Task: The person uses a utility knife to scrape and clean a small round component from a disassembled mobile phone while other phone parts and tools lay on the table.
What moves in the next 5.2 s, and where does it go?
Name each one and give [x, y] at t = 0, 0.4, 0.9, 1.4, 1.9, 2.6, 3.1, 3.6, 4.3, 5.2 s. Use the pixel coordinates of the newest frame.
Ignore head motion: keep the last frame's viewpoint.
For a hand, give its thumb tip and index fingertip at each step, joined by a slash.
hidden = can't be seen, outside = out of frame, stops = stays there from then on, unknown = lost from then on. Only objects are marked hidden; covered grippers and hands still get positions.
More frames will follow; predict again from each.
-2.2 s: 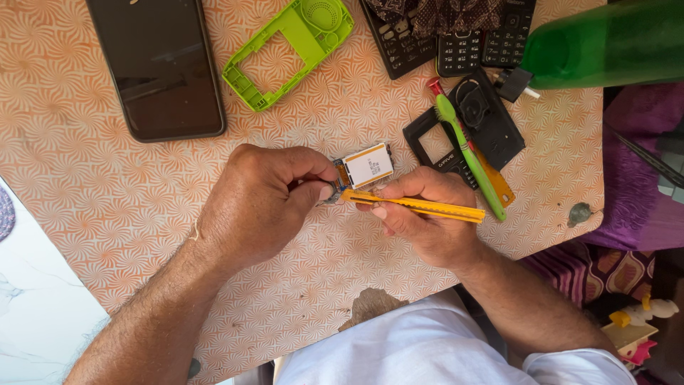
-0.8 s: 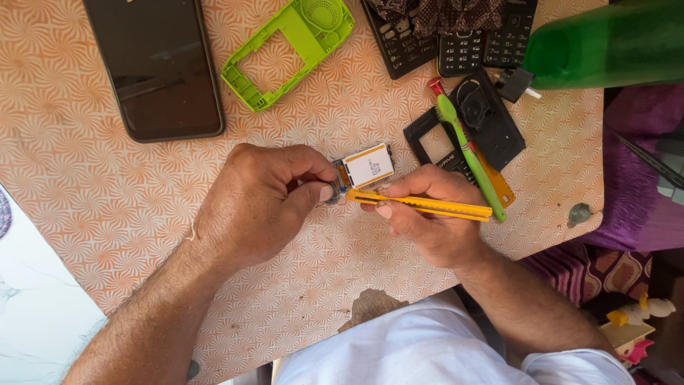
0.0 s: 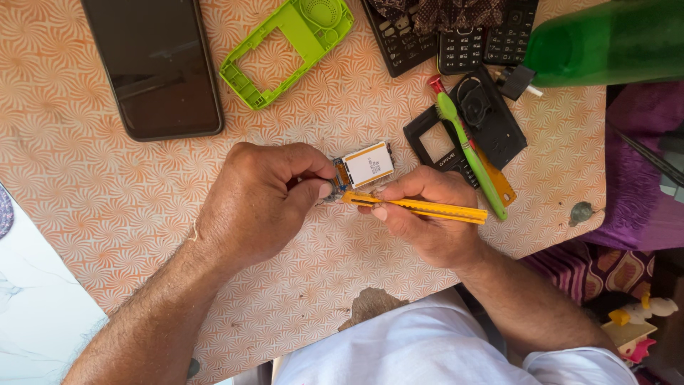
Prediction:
yellow utility knife: [416, 206] [415, 207] [415, 208] [470, 208] [387, 206] [355, 206] [365, 191] [367, 212] [372, 219] [409, 204]
right hand: [382, 209]/[386, 196] [381, 211]/[386, 198] [381, 211]/[387, 197] [439, 200]/[422, 215] [352, 204]/[359, 179] [336, 202]/[355, 191] [352, 195]/[360, 190] [344, 206]/[358, 195] [346, 199]/[359, 196] [348, 199]/[366, 191]

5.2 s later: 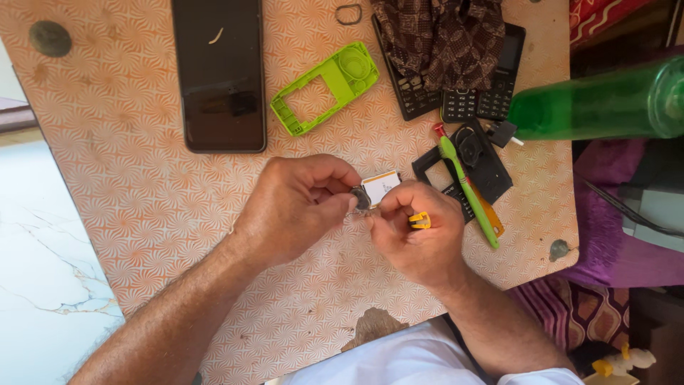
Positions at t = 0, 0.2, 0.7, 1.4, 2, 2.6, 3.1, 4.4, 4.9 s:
yellow utility knife: [420, 220] [421, 223] [403, 227] [383, 243] [382, 248] [401, 237] [408, 231] [413, 240] [418, 238]
left hand: [351, 201]/[358, 194] [354, 204]/[360, 192] [361, 203]/[366, 188] [358, 201]/[363, 190] [359, 200]/[364, 188] [358, 211]/[375, 191] [362, 217]/[372, 197] [359, 209]/[372, 198] [358, 208]/[372, 199]
right hand: [368, 215]/[385, 208] [374, 212]/[387, 196] [377, 201]/[389, 200] [372, 210]/[384, 207] [372, 213]/[384, 208] [380, 205]/[392, 202] [381, 208]/[390, 205] [385, 211]/[394, 209] [383, 215]/[391, 213]

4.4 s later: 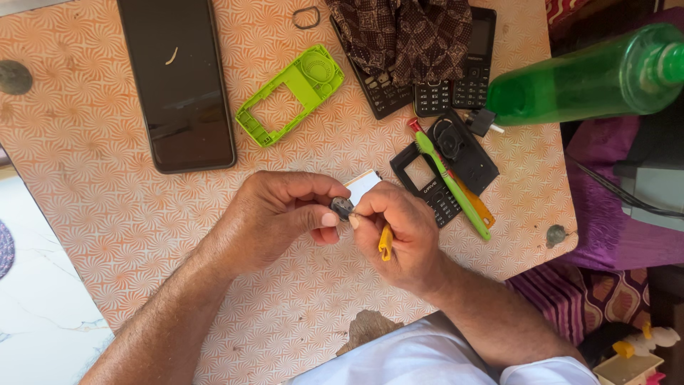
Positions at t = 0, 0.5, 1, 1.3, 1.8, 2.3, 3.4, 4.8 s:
yellow utility knife: [386, 242] [391, 240] [397, 226] [387, 233] [381, 237] [380, 230] [357, 245] [376, 232]
small round phone speaker: [342, 206] [342, 207] [339, 208] [339, 206] [339, 207] [337, 209] [330, 215] [328, 200]
left hand: [332, 215]/[345, 202] [330, 213]/[345, 203] [328, 218]/[342, 198] [332, 218]/[342, 193] [331, 220]/[341, 197] [328, 218]/[341, 197] [328, 229]/[337, 202] [317, 206]/[331, 193]
right hand: [356, 215]/[364, 212] [355, 219]/[362, 217] [354, 219]/[362, 196] [347, 215]/[356, 197] [345, 213]/[351, 195] [342, 218]/[350, 196] [338, 218]/[342, 210] [372, 218]/[362, 213]

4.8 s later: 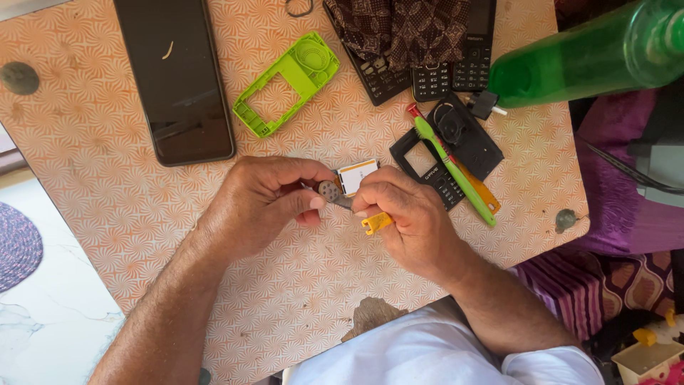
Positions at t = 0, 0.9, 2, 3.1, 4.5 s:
yellow utility knife: [377, 222] [369, 225] [426, 190] [528, 253] [414, 211]
small round phone speaker: [329, 191] [325, 197] [326, 196] [330, 200] [328, 205]
right hand: [374, 208]/[361, 203] [365, 211]/[359, 208] [381, 198]/[384, 193] [503, 267]/[502, 247] [384, 216]/[385, 204]

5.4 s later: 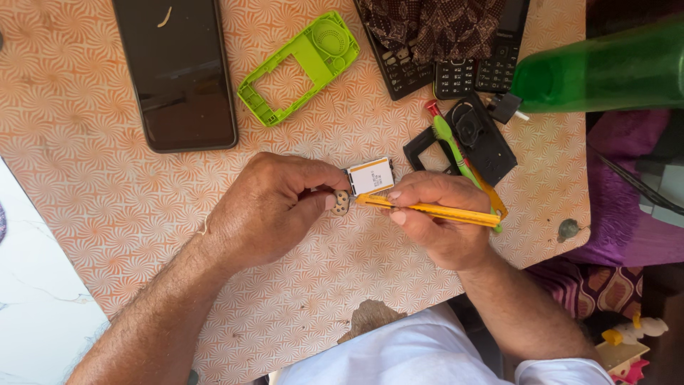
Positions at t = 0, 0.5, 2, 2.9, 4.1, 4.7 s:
yellow utility knife: [429, 210] [428, 212] [422, 219] [422, 217] [403, 232] [378, 210]
right hand: [399, 213]/[399, 201] [397, 213]/[399, 200] [389, 223]/[390, 212] [387, 222]/[388, 212] [369, 217]/[369, 207] [357, 203]/[359, 195]

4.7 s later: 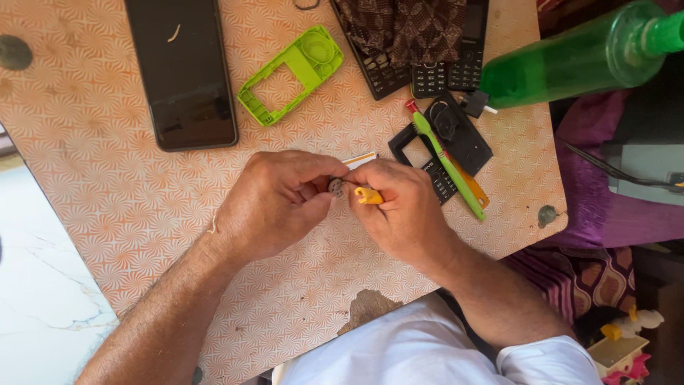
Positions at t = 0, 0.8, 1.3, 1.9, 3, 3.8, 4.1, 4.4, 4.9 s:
yellow utility knife: [369, 196] [365, 192] [382, 183] [381, 175] [391, 187] [387, 196] [386, 196] [381, 198] [375, 197]
right hand: [349, 190]/[351, 183] [348, 182]/[364, 177] [356, 185]/[355, 178] [353, 192]/[346, 189] [361, 198]/[358, 189] [373, 194]/[385, 190] [359, 201]/[358, 175] [352, 196]/[352, 180] [343, 202]/[353, 195]

